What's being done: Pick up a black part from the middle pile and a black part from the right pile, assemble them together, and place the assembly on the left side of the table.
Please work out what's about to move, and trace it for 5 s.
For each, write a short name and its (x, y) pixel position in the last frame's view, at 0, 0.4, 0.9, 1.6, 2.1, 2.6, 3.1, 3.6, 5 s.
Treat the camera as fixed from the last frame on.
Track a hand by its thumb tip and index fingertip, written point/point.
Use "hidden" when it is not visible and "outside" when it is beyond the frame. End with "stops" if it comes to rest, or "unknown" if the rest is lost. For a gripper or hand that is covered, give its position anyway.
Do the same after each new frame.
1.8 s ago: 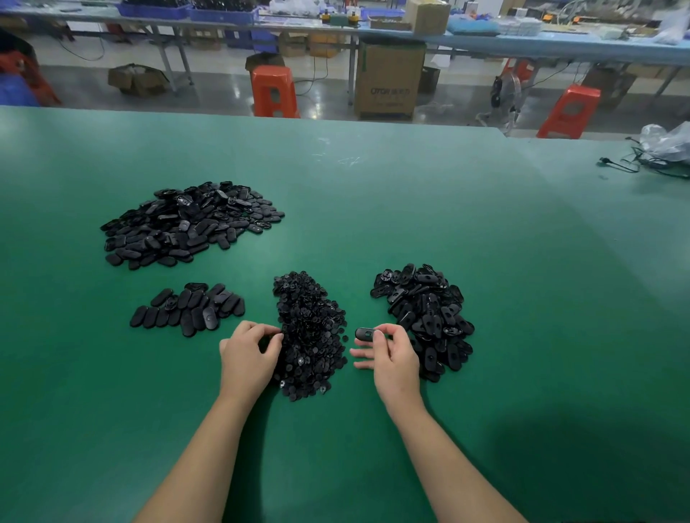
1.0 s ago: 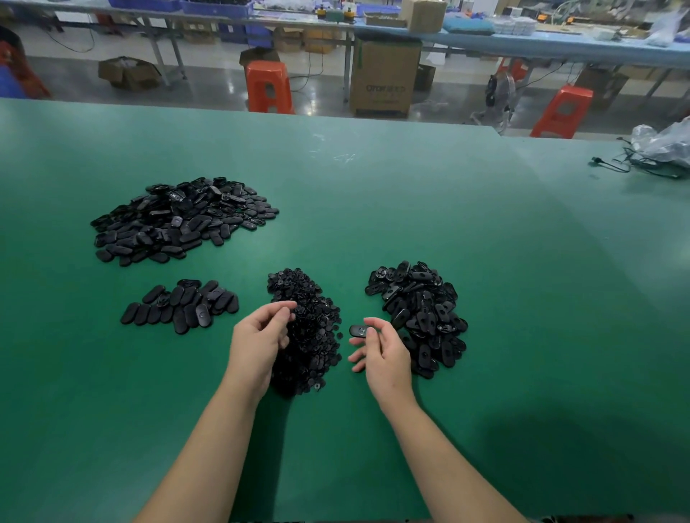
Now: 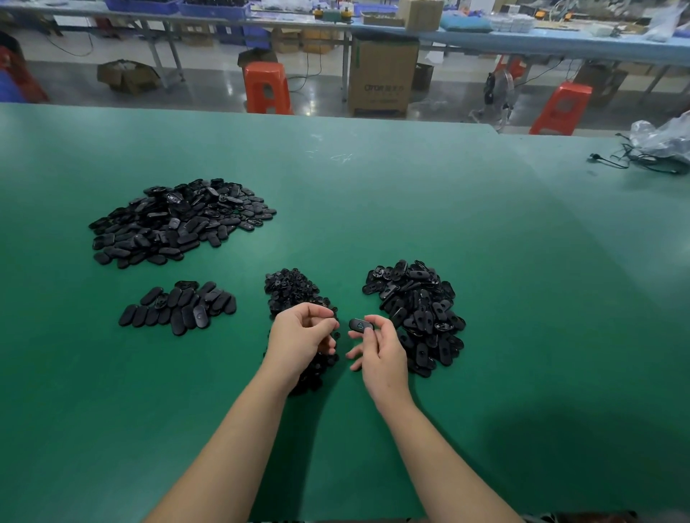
black oval plastic shell: (360, 326) (365, 326) (366, 325) (366, 329) (365, 332) (370, 329) (364, 331) (217, 304) (218, 302)
small round black button: (335, 317) (358, 325) (361, 325) hidden hidden hidden hidden hidden hidden
left hand: (332, 324)/(330, 320) (350, 328)/(356, 326) (352, 327)/(359, 328) (355, 334)/(357, 331) (356, 336)/(355, 336) (358, 332)/(361, 333) (352, 332)/(357, 317) (216, 316)/(208, 312) (254, 327)/(262, 326)
right hand: (369, 330)/(362, 322) (369, 331)/(360, 326) (369, 332)/(360, 326) (367, 332)/(357, 328) (368, 333)/(357, 331) (368, 329)/(362, 330) (365, 329)/(360, 332) (363, 331)/(356, 330) (354, 338)/(348, 334)

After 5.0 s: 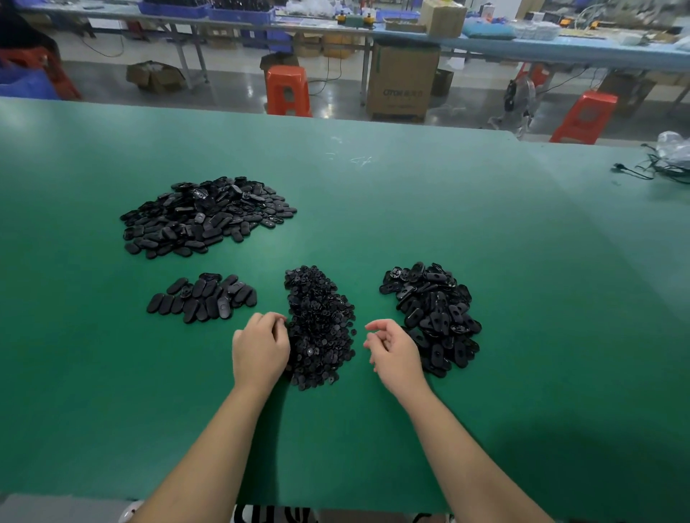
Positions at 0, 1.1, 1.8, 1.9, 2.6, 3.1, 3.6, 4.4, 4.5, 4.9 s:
black oval plastic shell: hidden (420, 336) (380, 318) (378, 323) (392, 330) (388, 335) (388, 331) (378, 332) stops
small round black button: hidden (293, 328) (280, 321) (280, 321) (278, 318) (277, 317) (332, 307) (352, 314) (355, 315) (365, 319)
left hand: (274, 320)/(281, 320) (288, 323)/(287, 327) (277, 319)/(278, 325) (276, 320)/(279, 323) (274, 320)/(279, 318) (271, 322)/(277, 315) (327, 309)/(333, 309) (373, 319)/(380, 324) (375, 316)/(380, 319) (361, 323)/(365, 316)
right hand: (371, 336)/(366, 332) (419, 333)/(420, 326) (385, 320)/(383, 314) (378, 328)/(383, 310) (394, 330)/(391, 324) (393, 331)/(387, 327) (394, 331)/(387, 329) (369, 339)/(364, 333) (369, 340)/(365, 333) (373, 334)/(377, 319)

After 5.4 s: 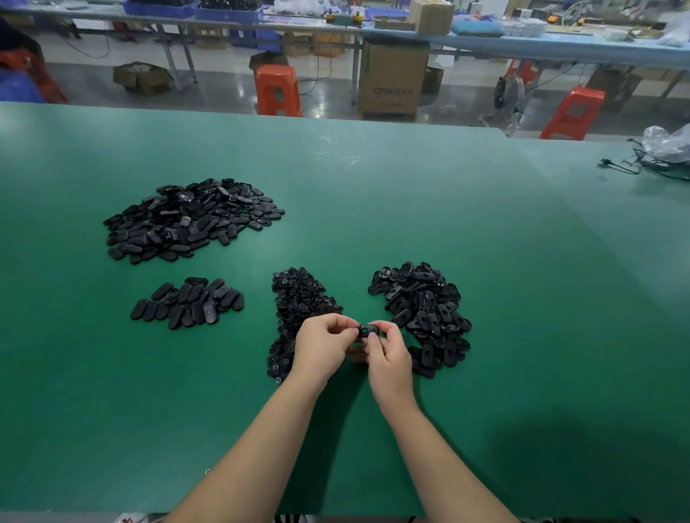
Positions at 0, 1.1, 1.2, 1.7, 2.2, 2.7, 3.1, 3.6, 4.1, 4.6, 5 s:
black oval plastic shell: (369, 331) (369, 331) (369, 331) (369, 332) (368, 332) (238, 307) (189, 312) stops
black oval plastic shell: (392, 333) (392, 333) (392, 333) (392, 333) (392, 333) (392, 333) (392, 333) (392, 333) (390, 329) (374, 340) (371, 329)
left hand: (353, 331)/(358, 330) (361, 332)/(359, 334) (360, 333)/(359, 334) (361, 333)/(356, 334) (357, 333)/(361, 326) (239, 316)/(229, 309) (192, 315)/(176, 311) (275, 323)/(279, 321) (269, 327)/(275, 324) (262, 330)/(273, 325) (275, 323)/(276, 322)
right hand: (371, 336)/(367, 330) (368, 332)/(362, 331) (368, 333)/(363, 329) (368, 335)/(361, 331) (369, 333)/(366, 331) (369, 331)/(359, 334) (362, 335)/(354, 339) (359, 342)/(350, 343) (394, 332)/(395, 329) (376, 337)/(377, 327) (373, 327)/(373, 327)

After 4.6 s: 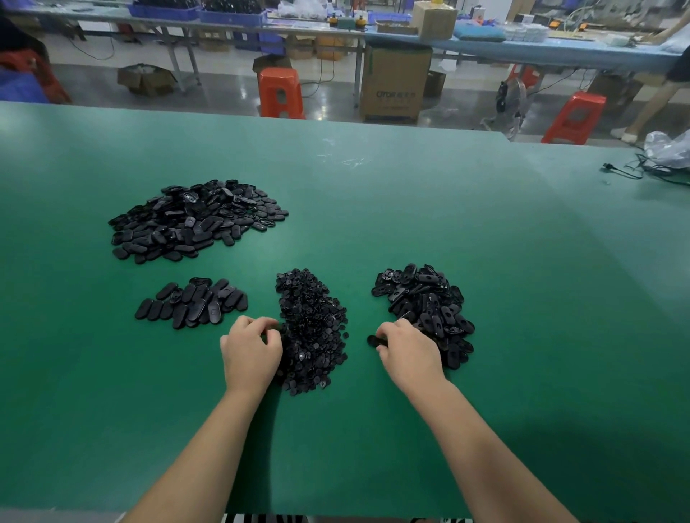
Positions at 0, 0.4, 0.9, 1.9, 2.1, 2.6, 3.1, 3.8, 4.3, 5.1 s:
black oval plastic shell: (377, 342) (375, 330) (374, 319) (363, 327) (366, 325) (379, 329) (374, 331) stops
small round black button: hidden hidden (282, 326) (278, 318) (334, 318) (347, 322) (360, 327) (361, 328) (357, 327) (366, 329)
left hand: (266, 330)/(277, 326) (279, 324)/(280, 323) (278, 326)/(279, 326) (276, 327)/(280, 314) (326, 322)/(333, 309) (361, 322)/(374, 318) (355, 328)/(359, 327) (359, 333)/(357, 328) (355, 331)/(353, 328) (360, 330)/(362, 332)
right hand: (379, 339)/(380, 328) (377, 329)/(377, 329) (378, 323)/(369, 317) (370, 331)/(369, 330) (371, 331)/(372, 319) (369, 332)/(369, 342) (373, 332)/(372, 327) (376, 333)/(371, 330) (378, 333)/(374, 328) (373, 334)/(367, 329)

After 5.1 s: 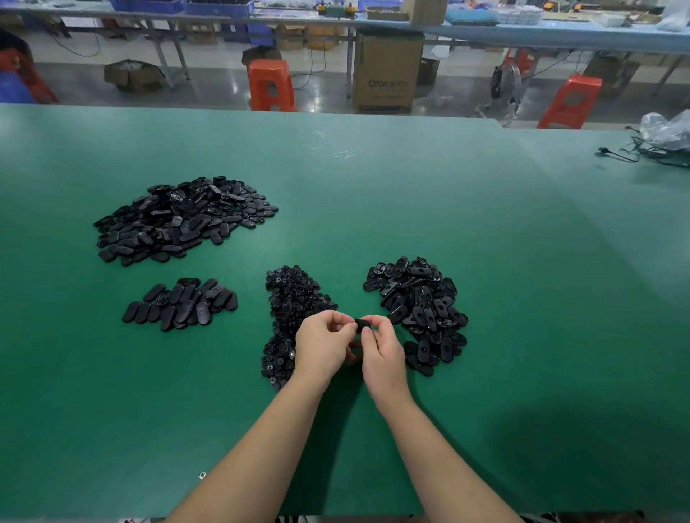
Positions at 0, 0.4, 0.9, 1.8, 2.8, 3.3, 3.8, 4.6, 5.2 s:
black oval plastic shell: (362, 325) (359, 323) (361, 324) (363, 328) (355, 324) (163, 310) (166, 317) stops
left hand: (351, 326)/(353, 328) (355, 322)/(349, 311) (352, 325)/(356, 323) (355, 332)/(353, 333) (348, 330)/(349, 318) (160, 318)/(148, 316) (193, 313)/(195, 303) (256, 326)/(273, 314) (256, 326)/(266, 312)
right hand: (364, 330)/(358, 325) (365, 328)/(358, 323) (362, 329)/(355, 324) (362, 329)/(355, 325) (368, 326)/(359, 317) (362, 329)/(352, 328) (358, 330)/(349, 329) (373, 327)/(382, 310) (366, 338)/(382, 315)

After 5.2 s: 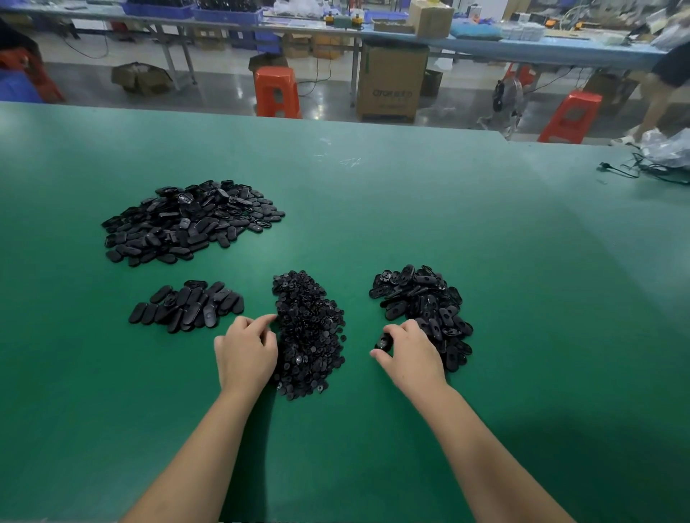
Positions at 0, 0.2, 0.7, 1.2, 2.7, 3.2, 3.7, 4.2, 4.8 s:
black oval plastic shell: hidden hidden (393, 337) (391, 333) (355, 337) (363, 333) (363, 335) stops
small round black button: hidden hidden hidden (272, 324) (263, 322) (351, 324) (357, 332) hidden hidden
left hand: (263, 330)/(273, 316) (263, 330)/(273, 317) (262, 331)/(275, 316) (264, 327)/(270, 318) (265, 327)/(270, 316) (344, 328)/(348, 321) (351, 334)/(357, 333) (360, 334)/(352, 321) (358, 337)/(361, 339)
right hand: (372, 345)/(388, 322) (371, 346)/(385, 325) (379, 344)/(390, 324) (400, 328)/(394, 321) (362, 338)/(358, 340) (372, 340)/(363, 327) (367, 341)/(359, 331) (369, 342)/(363, 334) (367, 341)/(360, 339)

